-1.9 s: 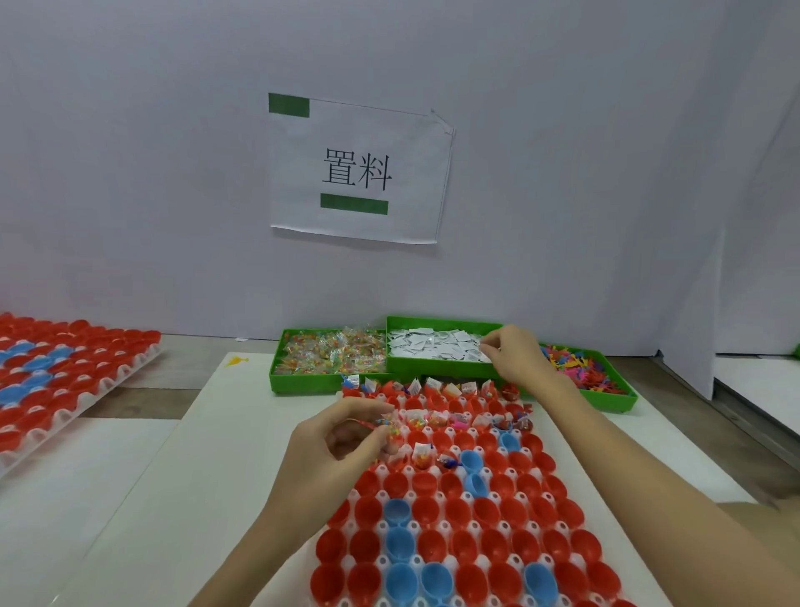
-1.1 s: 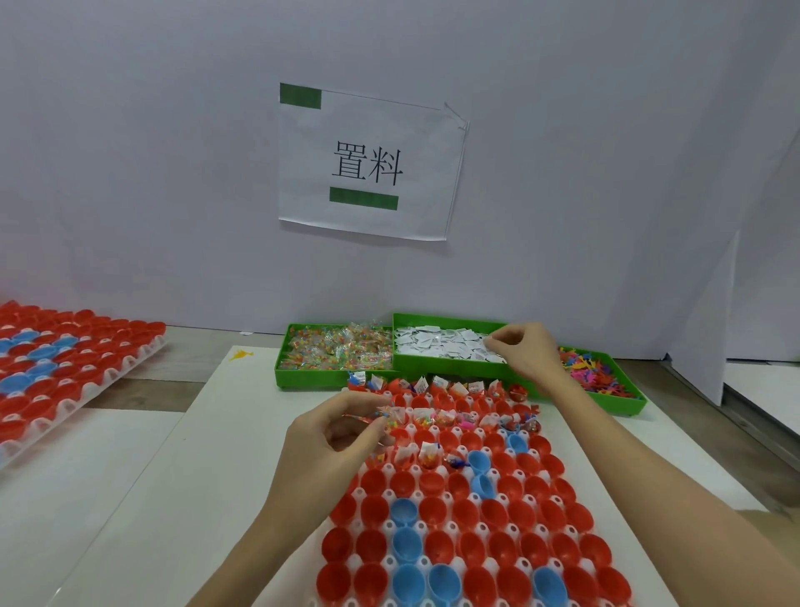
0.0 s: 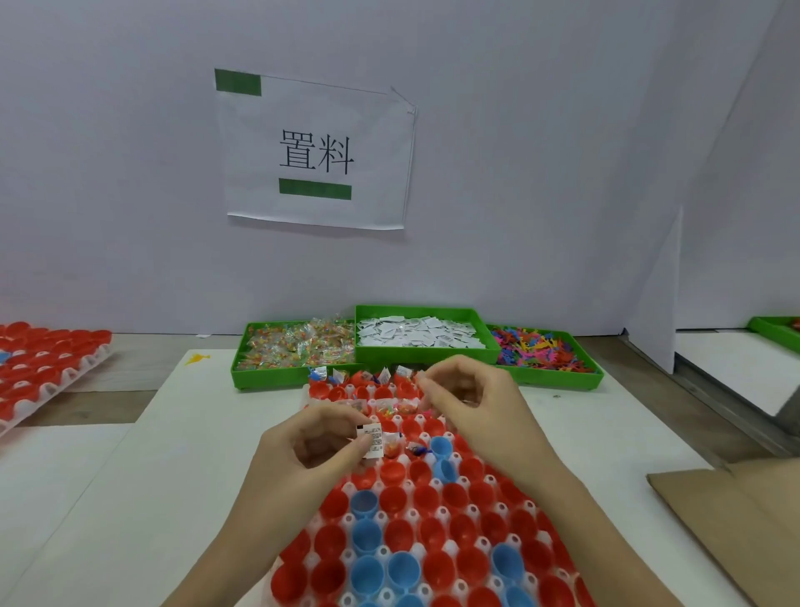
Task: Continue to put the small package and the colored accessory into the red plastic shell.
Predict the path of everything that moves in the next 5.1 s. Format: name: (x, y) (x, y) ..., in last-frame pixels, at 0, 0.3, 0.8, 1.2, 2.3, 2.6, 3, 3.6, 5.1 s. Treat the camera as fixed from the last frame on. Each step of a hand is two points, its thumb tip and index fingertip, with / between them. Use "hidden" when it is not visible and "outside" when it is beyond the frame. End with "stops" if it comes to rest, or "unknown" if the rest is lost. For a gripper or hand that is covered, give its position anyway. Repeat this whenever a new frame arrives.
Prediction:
small white paper packet: (371, 439) (360, 437) (360, 433) (359, 434) (385, 441) (382, 434) (419, 415) (446, 397) (444, 439)
pink plastic toy: hidden hidden hidden (504, 342) (386, 431) (388, 432) (426, 414) (448, 400) hidden
left hand: (371, 442)/(370, 424) (361, 440)/(360, 424) (359, 434)/(357, 418) (358, 435)/(357, 420) (376, 442)/(382, 421) (390, 450)/(379, 410) (431, 428)/(430, 411) (448, 409)/(452, 367) (454, 438)/(440, 426)
right hand: (421, 382)/(418, 384) (512, 329)/(503, 327) (500, 354)/(498, 348) (513, 344)/(510, 347) (387, 438)/(386, 430) (388, 441)/(388, 419) (429, 417)/(425, 409) (454, 390)/(450, 384) (452, 439)/(443, 432)

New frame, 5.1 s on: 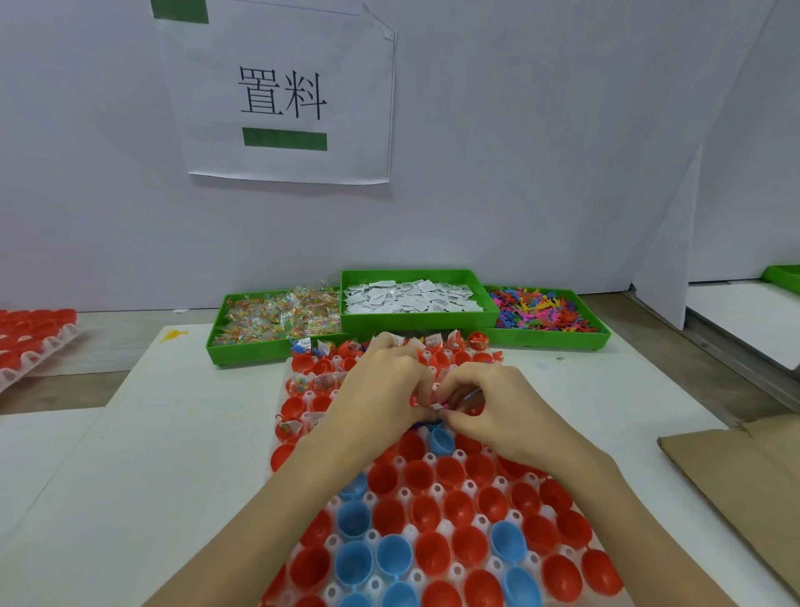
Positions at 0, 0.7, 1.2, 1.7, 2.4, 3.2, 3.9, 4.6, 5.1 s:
left hand: (448, 409)/(433, 397) (432, 403)/(436, 410) (401, 368)/(412, 373) (273, 326)/(275, 313) (262, 326)/(265, 325) (333, 392)/(336, 369) (329, 391)/(334, 373) (334, 398)/(340, 381) (330, 389)/(329, 361)
right hand: (446, 410)/(436, 403) (434, 412)/(422, 405) (433, 397)/(427, 397) (455, 358)/(451, 375) (458, 357)/(450, 373) (484, 341)/(472, 336) (448, 310)/(454, 307) (450, 309)/(454, 306) (439, 276)/(448, 275)

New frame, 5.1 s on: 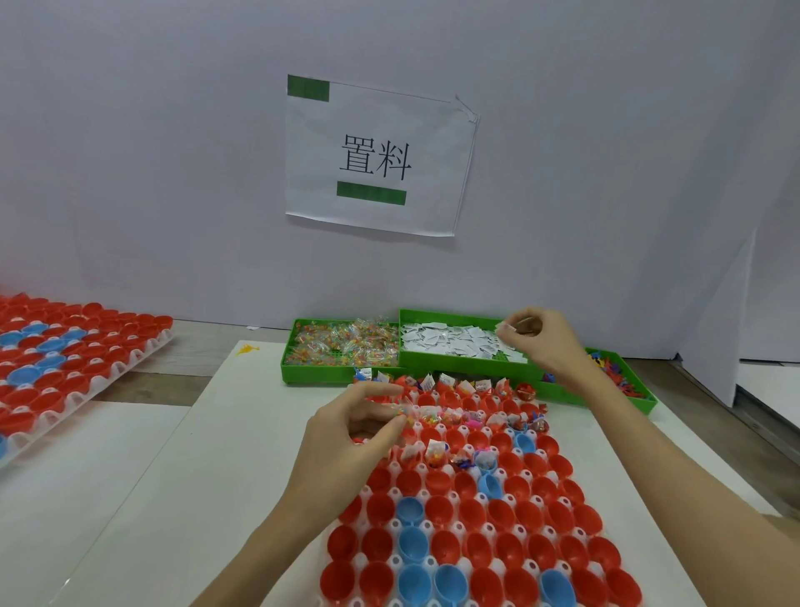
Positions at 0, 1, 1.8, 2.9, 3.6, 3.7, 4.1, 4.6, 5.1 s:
clear wrapped candy packet: (410, 412) (413, 420) (445, 431) (425, 442) hidden hidden hidden hidden hidden
small white paper packet: (505, 329) (485, 356) (432, 430) (416, 428) (434, 435) (437, 439) (487, 417) (524, 419) (520, 410)
blue plastic toy: hidden hidden hidden hidden (444, 435) (440, 445) (491, 423) (527, 432) (518, 419)
left hand: (402, 419)/(404, 394) (403, 428)/(413, 404) (432, 439)/(424, 426) (417, 431)/(417, 416) (435, 438)/(436, 415) (443, 441)/(446, 418) (489, 424)/(486, 395) (529, 429)/(516, 420) (519, 416)/(515, 409)
right hand: (497, 327)/(504, 326) (479, 356)/(479, 356) (449, 412)/(451, 411) (566, 361)/(569, 359) (445, 416)/(447, 398) (438, 427)/(440, 410) (489, 409)/(493, 395) (522, 411)/(516, 418) (519, 403)/(525, 408)

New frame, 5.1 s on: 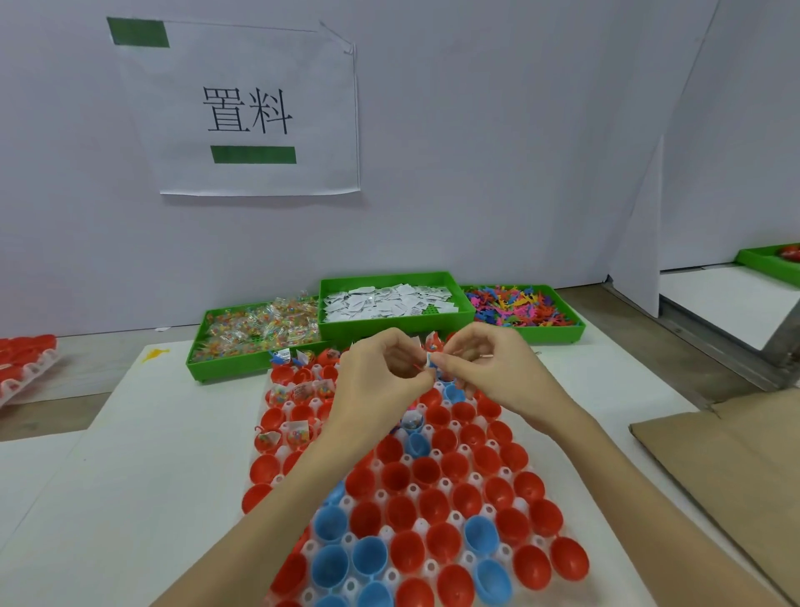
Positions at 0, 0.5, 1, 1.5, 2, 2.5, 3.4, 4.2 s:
small white paper packet: (431, 363) (446, 365) (441, 402) (439, 410) stops
blue plastic toy: (434, 372) (436, 380) (439, 388) hidden hidden hidden hidden hidden
left hand: (434, 369)/(427, 363) (445, 374)/(443, 362) (435, 402)/(434, 385) (426, 399)/(435, 393) (435, 394)/(440, 399) (405, 345)/(398, 362) (246, 353)/(236, 367) (287, 393)/(285, 387)
right hand: (431, 356)/(441, 360) (445, 357)/(438, 358) (439, 396)/(442, 395) (441, 412)/(437, 400) (442, 410)/(442, 403) (442, 378)/(447, 383) (449, 360)/(446, 375) (425, 329)/(407, 318)

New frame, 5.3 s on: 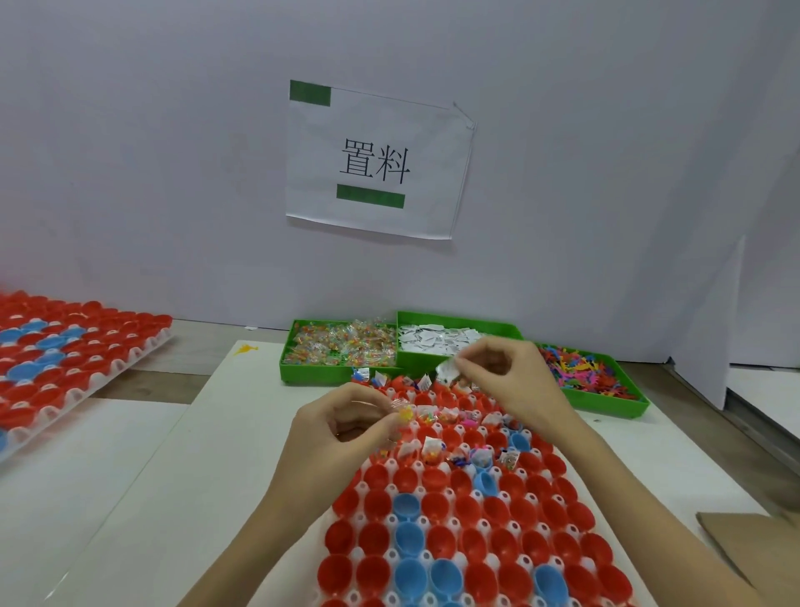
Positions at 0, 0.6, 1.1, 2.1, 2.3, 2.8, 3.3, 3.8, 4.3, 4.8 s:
clear packet with yellow candy: (404, 414) (444, 462) (428, 455) (426, 446) (437, 450) (443, 445) (522, 427) (539, 453) (534, 461) (532, 462)
small white paper packet: (448, 370) (440, 447) (418, 444) (414, 431) (424, 433) (432, 434) (513, 416) (538, 446) (534, 453) (533, 458)
light blue plastic toy: hidden hidden hidden (526, 363) (493, 394) (438, 428) hidden hidden hidden hidden
left hand: (401, 421)/(397, 410) (438, 464)/(443, 450) (415, 469)/(409, 463) (410, 450)/(426, 419) (420, 453)/(421, 422) (428, 449)/(433, 438) (514, 426)/(507, 403) (535, 451)/(528, 445) (533, 445)/(534, 447) (525, 413)/(527, 415)
right hand: (456, 363)/(453, 362) (446, 440)/(434, 442) (541, 354)/(524, 349) (533, 360)/(533, 356) (503, 393)/(501, 391) (447, 432)/(439, 419) (527, 423)/(519, 410) (542, 451)/(536, 442) (538, 456)/(532, 454) (534, 431)/(536, 440)

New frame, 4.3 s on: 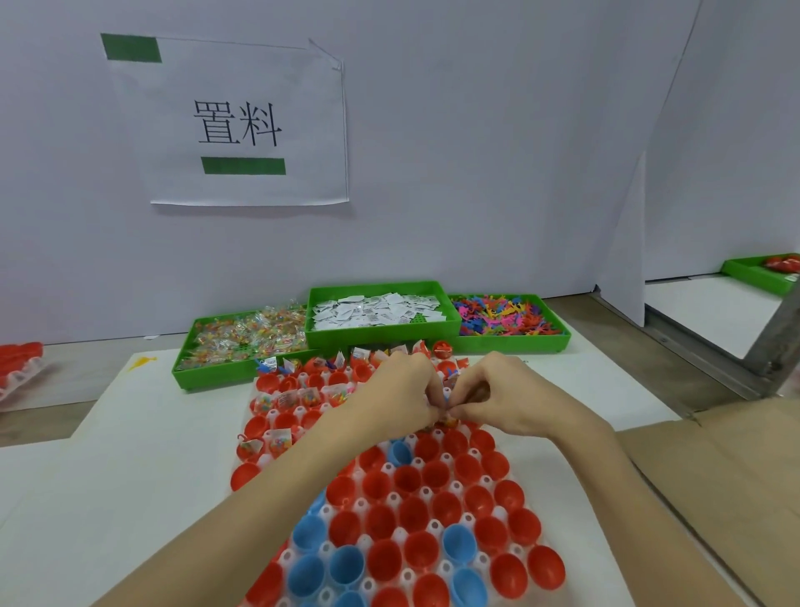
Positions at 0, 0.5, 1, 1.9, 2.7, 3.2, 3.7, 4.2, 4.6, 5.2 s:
clear wrapped candy packet: hidden hidden hidden hidden (274, 385) (256, 404) (269, 403) (294, 424) (322, 464) (314, 454)
small white paper packet: hidden hidden hidden hidden hidden hidden (384, 302) (331, 399) (326, 447) (320, 446)
left hand: (446, 403)/(449, 404) (430, 372)/(435, 373) (280, 345)/(284, 338) (251, 345)/(253, 326) (273, 395)/(270, 384) (250, 411)/(248, 398) (262, 412)/(260, 400) (285, 422)/(291, 410) (323, 453)/(321, 433) (307, 446)/(313, 438)
right hand: (452, 413)/(446, 412) (444, 389)/(448, 397) (431, 364)/(430, 380) (432, 359)/(431, 378) (424, 353)/(409, 342) (362, 325)/(365, 318) (387, 300)/(388, 311) (339, 384)/(322, 386) (328, 424)/(304, 403) (487, 323)/(476, 320)

